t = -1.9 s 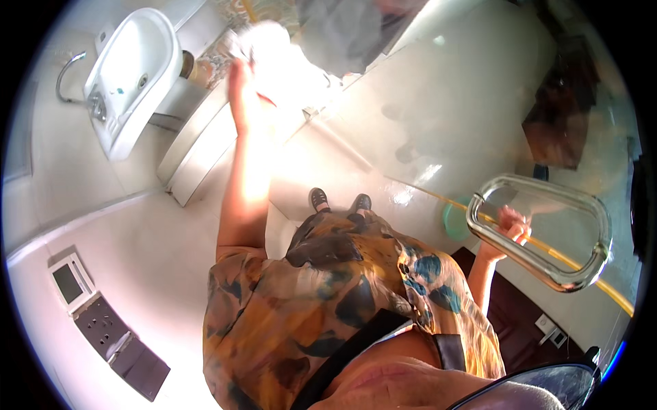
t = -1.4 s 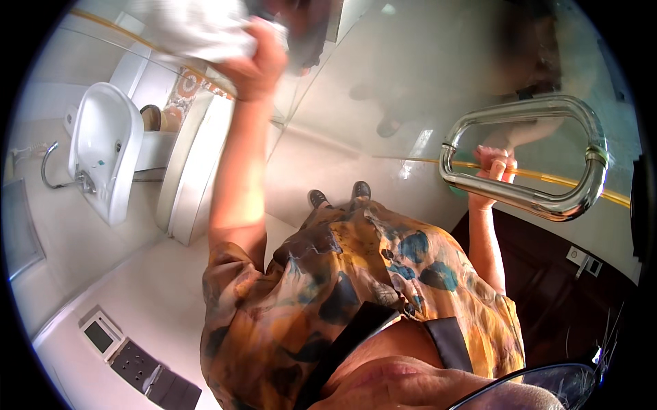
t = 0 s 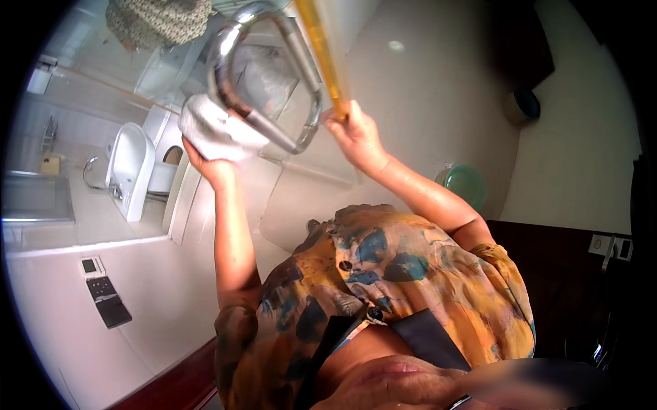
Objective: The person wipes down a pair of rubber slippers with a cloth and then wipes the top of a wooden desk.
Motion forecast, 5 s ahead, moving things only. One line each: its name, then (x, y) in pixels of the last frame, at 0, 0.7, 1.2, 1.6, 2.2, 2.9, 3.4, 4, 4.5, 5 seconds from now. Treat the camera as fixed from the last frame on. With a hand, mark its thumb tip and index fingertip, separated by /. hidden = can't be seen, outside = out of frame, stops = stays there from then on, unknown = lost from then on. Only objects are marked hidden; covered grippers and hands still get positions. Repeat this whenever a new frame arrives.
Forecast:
white cloth: (219, 129) (291, 227) (299, 242) (327, 232) (325, 239) (337, 223) (356, 174) (229, 143) (299, 182) (355, 196)
glass door with chrome handle: (277, 118) (254, 150) (240, 154) (246, 168) (238, 185) (238, 185) (238, 185) (159, 207) (231, 194) (260, 173)
left hand: (185, 134)/(192, 115) (274, 218)/(262, 196) (290, 241)/(283, 223) (328, 234)/(316, 219) (331, 233)/(319, 224) (336, 224)/(325, 210) (354, 230)/(348, 208) (148, 227)/(155, 194) (150, 251)/(173, 208) (355, 249)/(323, 223)
right hand: (326, 122)/(336, 114) (320, 177)/(324, 167) (318, 199)/(320, 188) (339, 217)/(309, 188) (354, 240)/(305, 202) (356, 238)/(309, 190) (352, 164)/(340, 136) (208, 120)/(188, 81) (294, 178)/(284, 153) (345, 169)/(329, 181)

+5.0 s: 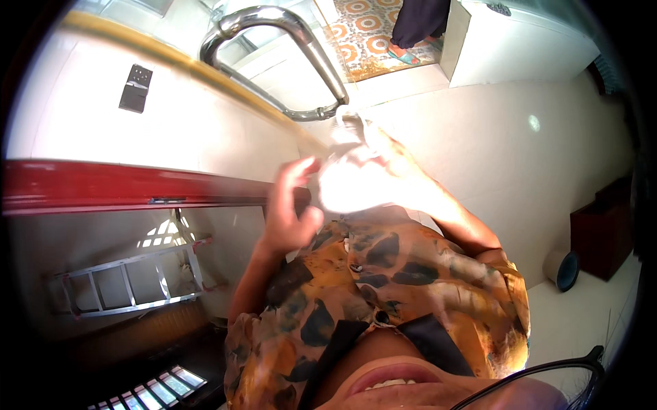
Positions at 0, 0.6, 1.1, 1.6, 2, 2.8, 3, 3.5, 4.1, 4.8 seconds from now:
white cloth: (351, 169) (300, 182) (197, 107) (193, 63) (249, 75) (299, 116) (272, 78) (302, 122) (305, 127) (386, 175)
glass door with chrome handle: (267, 82) (267, 82) (286, 78) (284, 74) (287, 75) (281, 76) (284, 68) (279, 81) (274, 75) (274, 75)
left hand: (311, 203)/(309, 162) (263, 173)/(279, 156) (160, 92)/(155, 81) (126, 28)/(142, 27) (226, 27)/(224, 16) (289, 115)/(297, 110) (268, 67)/(250, 66) (296, 111)/(292, 105) (288, 120)/(293, 117) (314, 191)/(325, 189)
right hand: (362, 143)/(349, 141) (355, 42)/(369, 14) (330, 39)/(337, 33) (326, 43)/(339, 39) (324, 39)/(333, 24) (318, 42)/(326, 25) (321, 38)/(328, 13) (316, 50)/(320, 32) (360, 109)/(365, 95) (406, 175)/(397, 153)

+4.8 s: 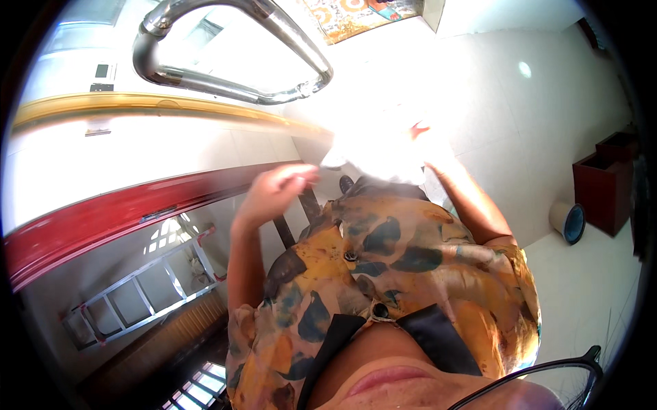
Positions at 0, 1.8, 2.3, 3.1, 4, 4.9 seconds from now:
white cloth: (375, 146) hidden hidden hidden (312, 153) (241, 144)
glass door with chrome handle: (231, 61) (224, 98) (256, 78) (255, 55) (222, 163) (204, 180)
left hand: (300, 178)/(311, 173) (117, 137)/(163, 89) (156, 81)/(194, 63) (127, 47)/(164, 29) (124, 197)/(117, 196) (105, 278)/(123, 259)
right hand: (396, 143)/(382, 119) (332, 96)/(326, 94) (312, 133)/(309, 126) (334, 113)/(333, 109) (314, 156)/(313, 143) (256, 156)/(243, 130)

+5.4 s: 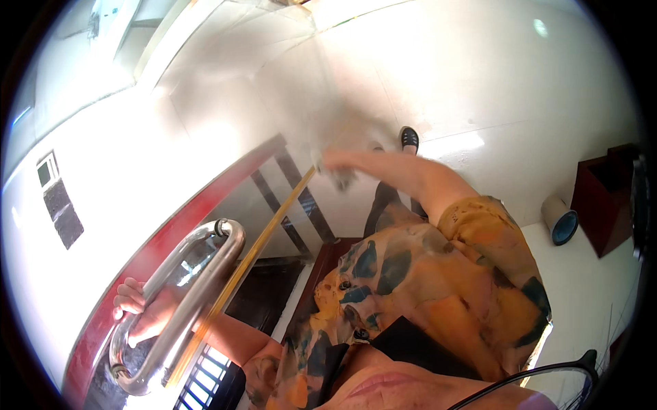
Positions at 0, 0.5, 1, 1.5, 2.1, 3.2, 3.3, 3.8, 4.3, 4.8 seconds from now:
white cloth: (339, 172) (528, 149) (436, 223) (541, 172) hidden hidden hidden hidden hidden hidden
glass door with chrome handle: (190, 200) (213, 104) (200, 53) (200, 53) hidden hidden hidden hidden hidden hidden
left hand: (120, 333)/(122, 298) (124, 202)/(123, 196) (282, 85)/(285, 90) (456, 29)/(451, 30) outside unknown
right hand: (327, 162)/(324, 155) (536, 160)/(536, 162) (448, 224)/(444, 227) (568, 199)/(563, 191) (525, 205)/(518, 205) (604, 166)/(600, 169) (607, 166)/(603, 168) (625, 148)/(622, 151) unknown

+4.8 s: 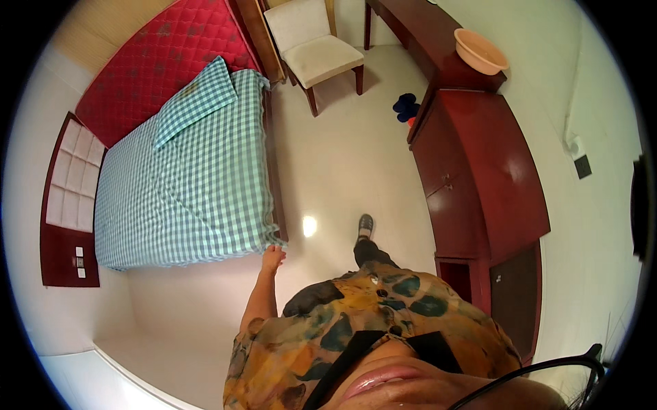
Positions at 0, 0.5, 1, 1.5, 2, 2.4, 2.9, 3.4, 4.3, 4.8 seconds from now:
white cloth: (420, 249) (400, 188) (383, 91) (402, 26) (413, 19) stops
left hand: (279, 245)/(280, 248) (271, 228)/(271, 233) (275, 159)/(274, 162) (274, 118)/(273, 121) (292, 123)/(288, 124) (308, 92)/(310, 96) (307, 84)/(309, 86) (301, 83)/(302, 90) (349, 35)/(348, 37) (396, 9)/(401, 9)
right hand: (426, 274)/(428, 274) (403, 175)/(408, 177) (387, 71)/(390, 72) (409, 8)/(412, 10) (413, 9)/(420, 9) (364, 36)/(366, 38) (389, 70)/(391, 73) (391, 95)/(393, 99) (380, 105)/(379, 110) (353, 90)/(353, 95)

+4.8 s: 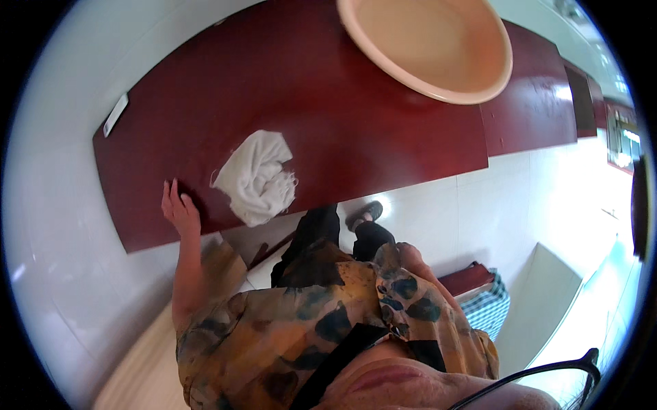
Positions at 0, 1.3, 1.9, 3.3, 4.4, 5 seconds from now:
white cloth: (257, 177) (257, 177) (257, 177) (257, 177) (297, 158) (115, 190)
left hand: (179, 193)/(173, 179) (167, 163)/(164, 150) (211, 312)/(212, 288) (271, 235)/(263, 215) (304, 159)/(296, 131) (123, 182)/(114, 176)
right hand: (395, 253)/(396, 250) (372, 247)/(384, 240) (386, 296)/(389, 293) (356, 372)/(360, 369) (384, 272)/(385, 271) (372, 267)/(372, 266)

